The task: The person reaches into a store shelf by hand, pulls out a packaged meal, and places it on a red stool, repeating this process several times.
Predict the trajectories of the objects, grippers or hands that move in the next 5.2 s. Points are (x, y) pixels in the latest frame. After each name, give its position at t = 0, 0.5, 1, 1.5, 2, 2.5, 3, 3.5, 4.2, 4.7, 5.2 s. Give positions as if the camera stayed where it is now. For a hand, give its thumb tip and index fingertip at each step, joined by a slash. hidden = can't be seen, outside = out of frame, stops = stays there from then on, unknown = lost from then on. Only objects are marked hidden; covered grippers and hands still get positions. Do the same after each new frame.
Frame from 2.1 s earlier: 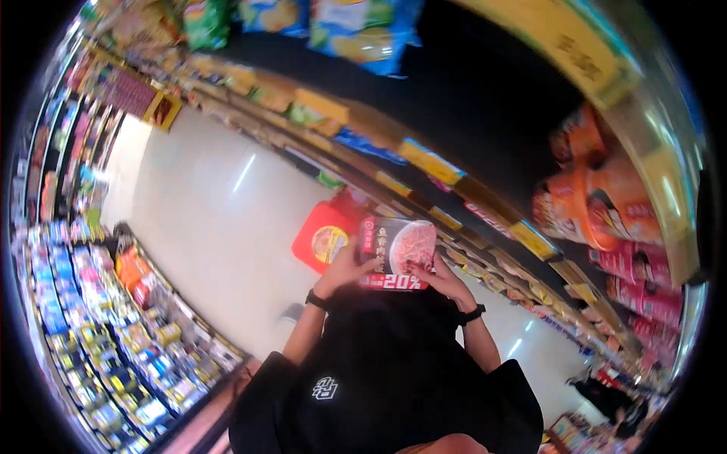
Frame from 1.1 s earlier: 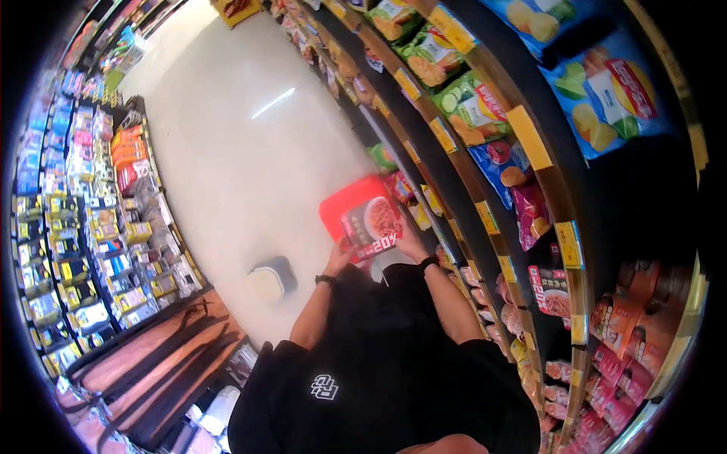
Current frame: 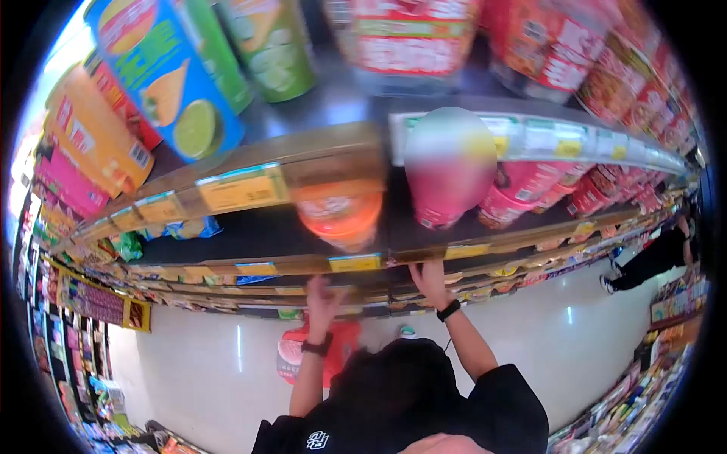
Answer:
boxed shredded pork rice meal: (400, 262) (384, 264) (411, 289) (415, 295) (420, 294) (407, 302) (335, 331) (289, 357) stops
left hand: (342, 289)/(327, 274) (351, 270)/(341, 265) (391, 310)/(378, 299) (386, 313)/(375, 298) (382, 308)/(388, 297) (385, 322)/(371, 307) (319, 351)/(309, 340) (288, 377)/(286, 371) (289, 378)/(293, 375) (353, 373)/(349, 372) (370, 359)/(364, 358)
right hand: (415, 260)/(417, 250) (406, 264)/(405, 258) (435, 308)/(440, 271) (438, 321)/(447, 286) (439, 313)/(442, 293) (443, 305)/(437, 306) (366, 322)/(358, 314) (306, 352)/(298, 336) (306, 351)/(298, 339) (463, 432)/(458, 439) outside

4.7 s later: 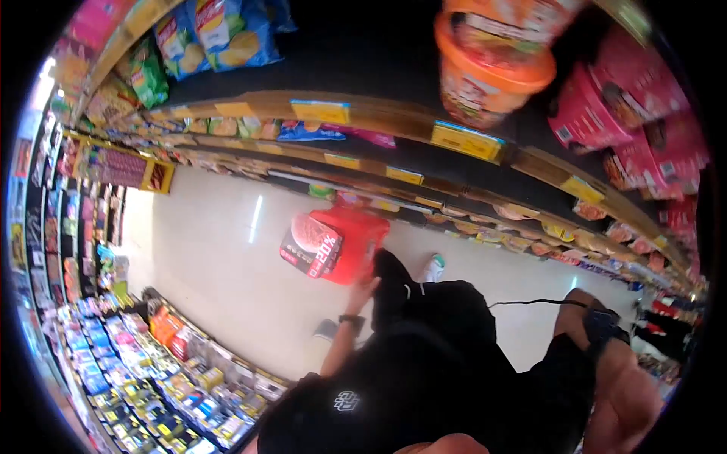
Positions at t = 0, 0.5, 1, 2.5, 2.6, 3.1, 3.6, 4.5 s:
boxed stir-fried meat rice meal: hidden hidden hidden hidden hidden hidden (465, 149) (399, 242)
left hand: (377, 279)/(372, 276) (399, 268)/(392, 265) (406, 272)/(399, 258) (406, 269)/(400, 271) (409, 262)/(402, 260) (442, 146)/(439, 142) (426, 141)/(421, 135) (377, 267)/(369, 262)

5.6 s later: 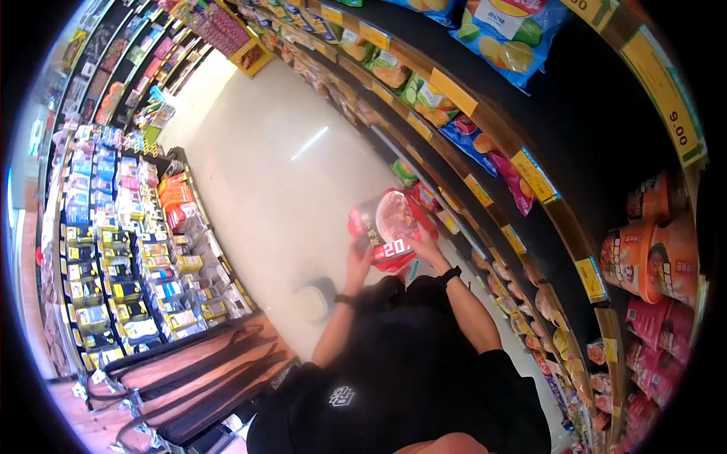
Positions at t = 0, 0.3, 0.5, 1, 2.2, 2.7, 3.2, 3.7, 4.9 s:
boxed spicy chicken rice meal: hidden hidden hidden hidden (583, 310) (560, 343) (514, 312) (446, 240) (387, 224)
left hand: (370, 245)/(361, 238) (367, 247)/(358, 242) (372, 247)/(347, 236) (465, 288)/(470, 268) (583, 307)/(588, 277) (531, 349)/(541, 320) (474, 324)/(482, 296) (413, 255)/(413, 237) (366, 234)/(372, 231)
right hand: (403, 235)/(408, 217) (405, 237)/(412, 219) (420, 240)/(429, 222) (531, 291)/(534, 279) (583, 323)/(596, 314) (545, 381)/(569, 360) (516, 352)/(535, 331) (466, 271)/(485, 243) (409, 243)/(414, 225)

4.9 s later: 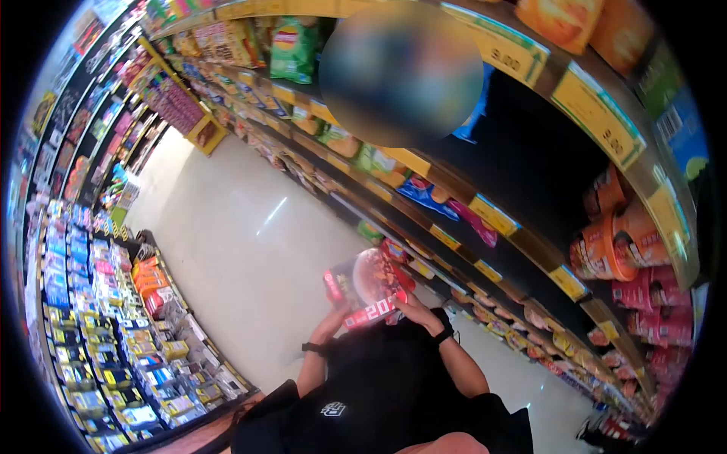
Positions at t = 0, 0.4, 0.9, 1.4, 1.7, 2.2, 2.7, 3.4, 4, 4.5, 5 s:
boxed stir-fried meat rice meal: (355, 288) (355, 288) (355, 288) (355, 288) (355, 288) (355, 288) (355, 288) (355, 288) (365, 291) (371, 291) (459, 297)
boxed spicy chicken rice meal: (366, 287) (384, 287) (483, 294) (555, 315) hidden hidden hidden hidden hidden hidden hidden
left hand: (348, 300)/(353, 296) (368, 304)/(369, 296) (469, 320)/(470, 300) (541, 301)/(536, 288) (534, 282)/(533, 270) (543, 260)/(540, 249) (543, 263)/(538, 253) (502, 301)/(499, 293) (364, 300)/(329, 296) (361, 306)/(363, 301) (458, 324)/(456, 287)
right hand: (390, 300)/(391, 282) (411, 299)/(412, 279) (499, 317)/(509, 294) (566, 321)/(576, 317) (567, 309)/(575, 306) (557, 303)/(566, 299) (546, 304)/(555, 297) (541, 306)/(547, 302) (396, 298)/(399, 278) (389, 304)/(394, 293) (480, 325)/(494, 308)

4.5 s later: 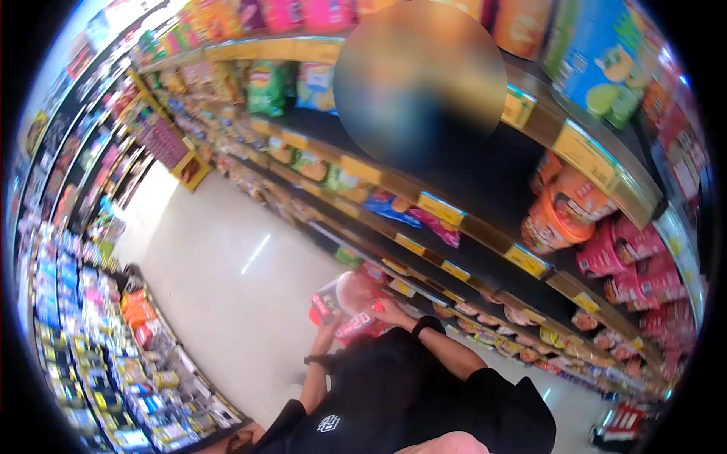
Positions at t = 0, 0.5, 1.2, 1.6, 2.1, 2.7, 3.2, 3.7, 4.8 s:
boxed stir-fried meat rice meal: (350, 305) (436, 295) (506, 277) hidden hidden hidden hidden hidden hidden
left hand: (338, 315)/(341, 312) (426, 315)/(421, 282) (499, 271)/(495, 259) (487, 255)/(482, 253) (480, 243)/(474, 241) (476, 237)/(472, 235) (468, 239)/(466, 237) (463, 255)/(461, 253) (342, 321)/(334, 315)
right hand: (366, 313)/(371, 304) (452, 318)/(464, 302) (514, 282)/(519, 281) (515, 279)/(519, 273) (504, 281)/(505, 277) (507, 280)/(511, 272) (496, 283)/(496, 277) (493, 287)/(493, 280) (384, 312)/(378, 302)

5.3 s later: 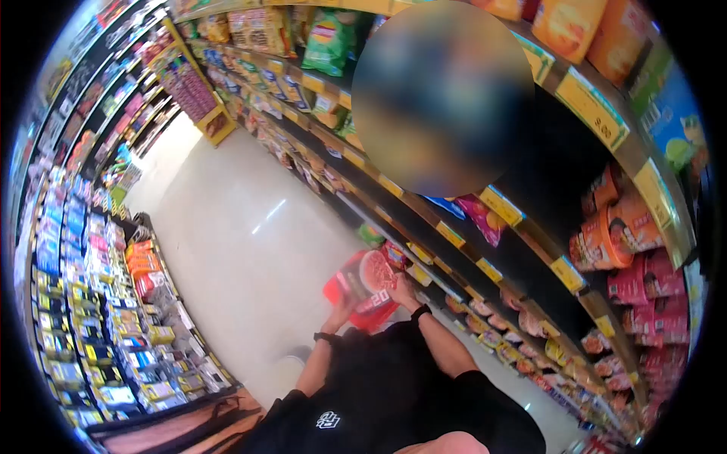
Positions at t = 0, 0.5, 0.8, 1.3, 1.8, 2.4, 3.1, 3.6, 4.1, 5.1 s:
boxed shredded pork rice meal: hidden (364, 283) (364, 283) (364, 283) (364, 283) (364, 283) (364, 283) (364, 283) (367, 287) (421, 292)
boxed shredded pork rice meal: (366, 279) (430, 277) (504, 304) (571, 321) (567, 315) (566, 312) stops
left hand: (354, 299)/(349, 287) (392, 302)/(393, 279) (457, 318)/(469, 293) (544, 313)/(553, 290) (552, 303)/(551, 296) (545, 299)/(543, 292) (515, 310)/(512, 281) (370, 309)/(351, 296) (368, 296)/(363, 289) (408, 308)/(409, 284)
right hand: (384, 287)/(393, 274) (444, 298)/(459, 290) (500, 326)/(516, 321) (567, 333)/(577, 334) (570, 325)/(576, 324) (563, 324)/(563, 326) (553, 325)/(577, 327) (425, 315)/(426, 298) (391, 297)/(392, 278) (452, 312)/(465, 300)

